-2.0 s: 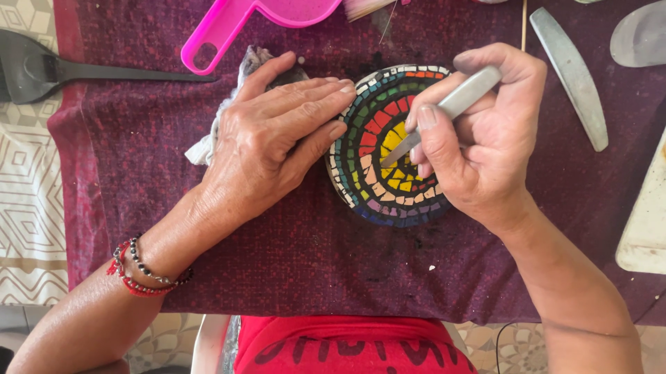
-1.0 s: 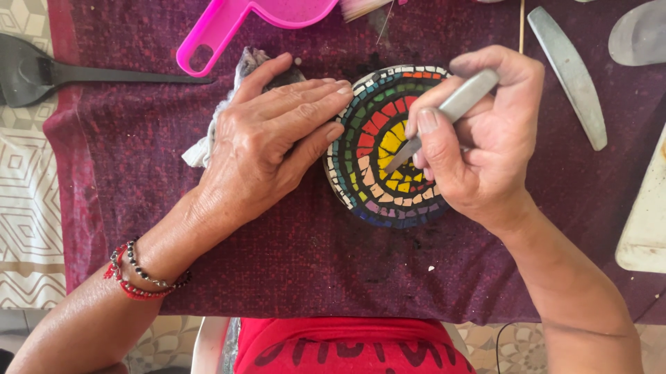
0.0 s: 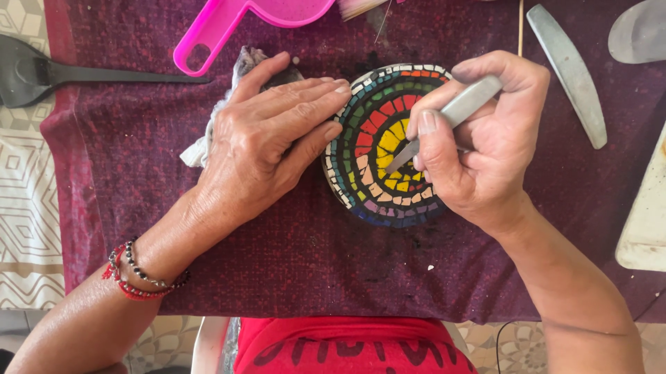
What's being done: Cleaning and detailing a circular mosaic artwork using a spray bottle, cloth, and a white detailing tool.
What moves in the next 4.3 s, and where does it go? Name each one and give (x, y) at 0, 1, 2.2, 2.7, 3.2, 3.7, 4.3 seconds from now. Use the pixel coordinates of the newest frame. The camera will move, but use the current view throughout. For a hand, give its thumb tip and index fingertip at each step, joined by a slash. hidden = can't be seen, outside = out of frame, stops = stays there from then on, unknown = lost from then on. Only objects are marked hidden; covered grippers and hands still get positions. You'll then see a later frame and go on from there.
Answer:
flat metal detailing tool with white handle: (445, 121) (440, 121) (536, 106) (515, 84) (508, 84) stops
right hand: (424, 115)/(462, 84) (421, 112)/(460, 83) (541, 88)/(575, 62) (517, 67)/(551, 37) (503, 71)/(539, 50) (506, 70)/(542, 53) (503, 75)/(537, 56)

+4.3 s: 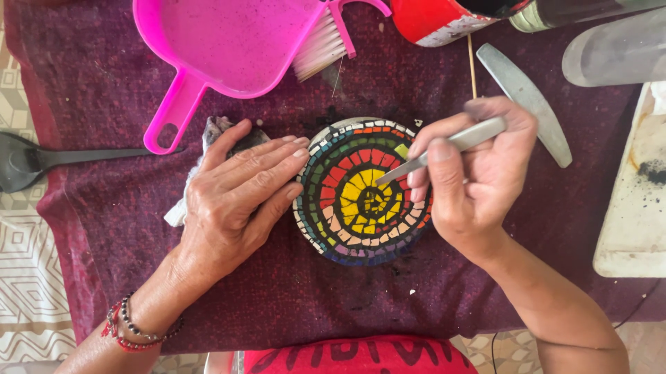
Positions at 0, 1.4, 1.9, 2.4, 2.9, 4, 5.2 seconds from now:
flat metal detailing tool with white handle: (443, 150) (455, 146) (456, 150) (493, 147) (456, 145) stops
right hand: (439, 140)/(468, 122) (450, 131)/(482, 115) (452, 132)/(483, 121) (477, 143)/(516, 101) (461, 140)/(470, 128) (456, 141)/(469, 139) (456, 130)/(472, 124)

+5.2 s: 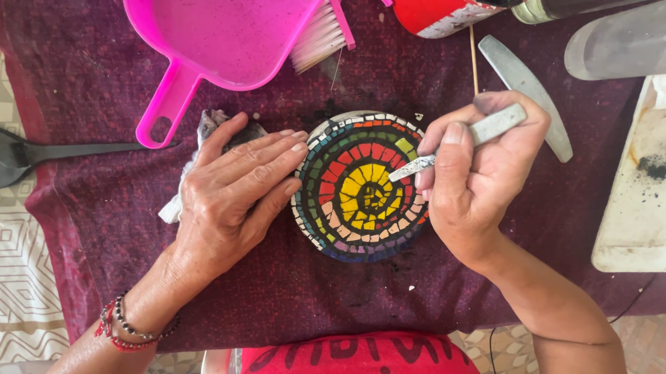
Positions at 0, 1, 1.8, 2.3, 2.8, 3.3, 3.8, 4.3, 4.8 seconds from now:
flat metal detailing tool with white handle: (460, 141) (460, 143) (463, 144) (463, 144) (463, 144) (459, 143) (455, 145) (458, 145) (485, 145)
right hand: (461, 124)/(477, 118) (463, 127)/(480, 120) (465, 126)/(478, 123) (464, 128)/(480, 125) (463, 129)/(478, 127) (460, 127)/(476, 124) (456, 127)/(474, 126) (458, 128)/(475, 126) (489, 130)/(487, 118)

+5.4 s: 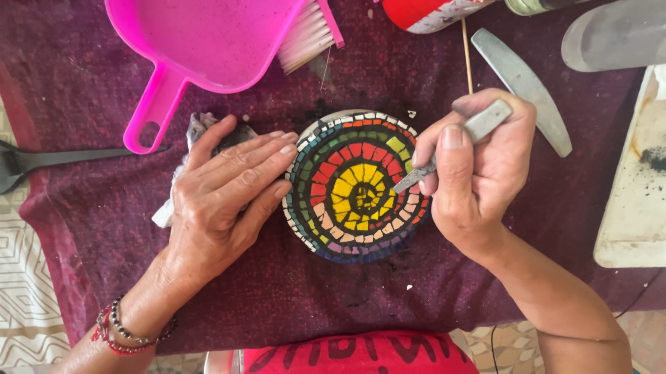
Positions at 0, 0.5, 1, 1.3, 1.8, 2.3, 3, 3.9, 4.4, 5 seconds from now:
flat metal detailing tool with white handle: (455, 145) (455, 147) (456, 148) (457, 148) (501, 123) (438, 237) (435, 245) (427, 243) (430, 250) (427, 244)
right hand: (460, 125)/(464, 115) (459, 127)/(467, 119) (460, 129)/(469, 124) (462, 127)/(472, 123) (502, 134)/(514, 107) (418, 230)/(439, 243) (412, 234)/(436, 243) (407, 235)/(429, 243) stops

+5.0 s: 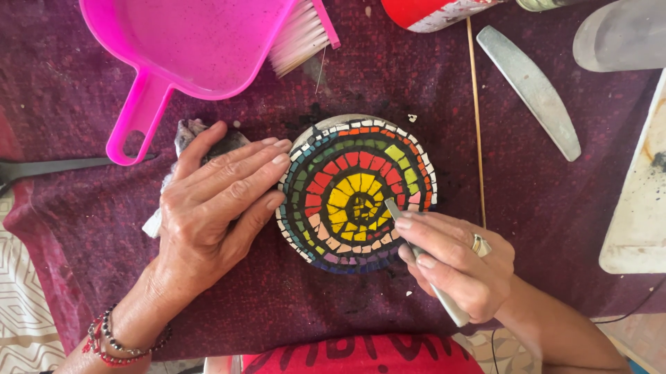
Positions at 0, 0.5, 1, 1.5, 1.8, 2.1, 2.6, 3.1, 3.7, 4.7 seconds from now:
flat metal detailing tool with white handle: (425, 261) (429, 249) (429, 246) (429, 252) (430, 252) (429, 252) (428, 251) (440, 252) (463, 143) (459, 137)
right hand: (400, 249)/(428, 263) (409, 243)/(429, 251) (407, 238)/(426, 247) (409, 243)/(429, 254) (408, 243)/(428, 253) (408, 247)/(428, 253) (408, 244)/(428, 252) (418, 250)/(433, 251) (442, 136)/(488, 123) (435, 132)/(479, 120)

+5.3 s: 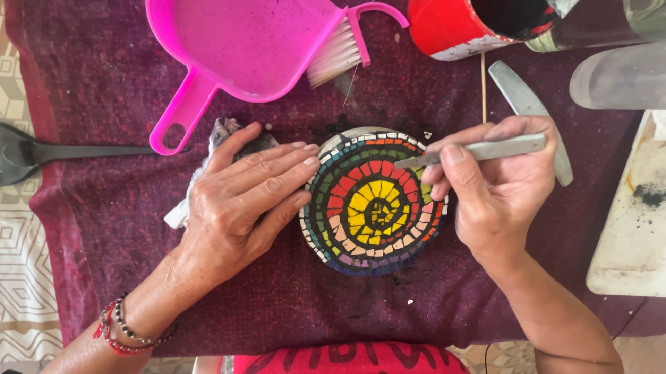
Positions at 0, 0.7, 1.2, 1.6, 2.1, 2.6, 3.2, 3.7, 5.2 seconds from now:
flat metal detailing tool with white handle: (472, 152) (476, 156) (461, 156) (515, 135) (500, 138) (497, 147) (496, 159) (496, 163) (505, 222)
right hand: (452, 146)/(497, 140) (451, 151)/(493, 146) (436, 150)/(480, 143) (495, 129)/(531, 125) (482, 129)/(522, 124) (479, 137)/(510, 130) (479, 148)/(502, 139) (474, 151)/(498, 143) (522, 214)/(528, 183)

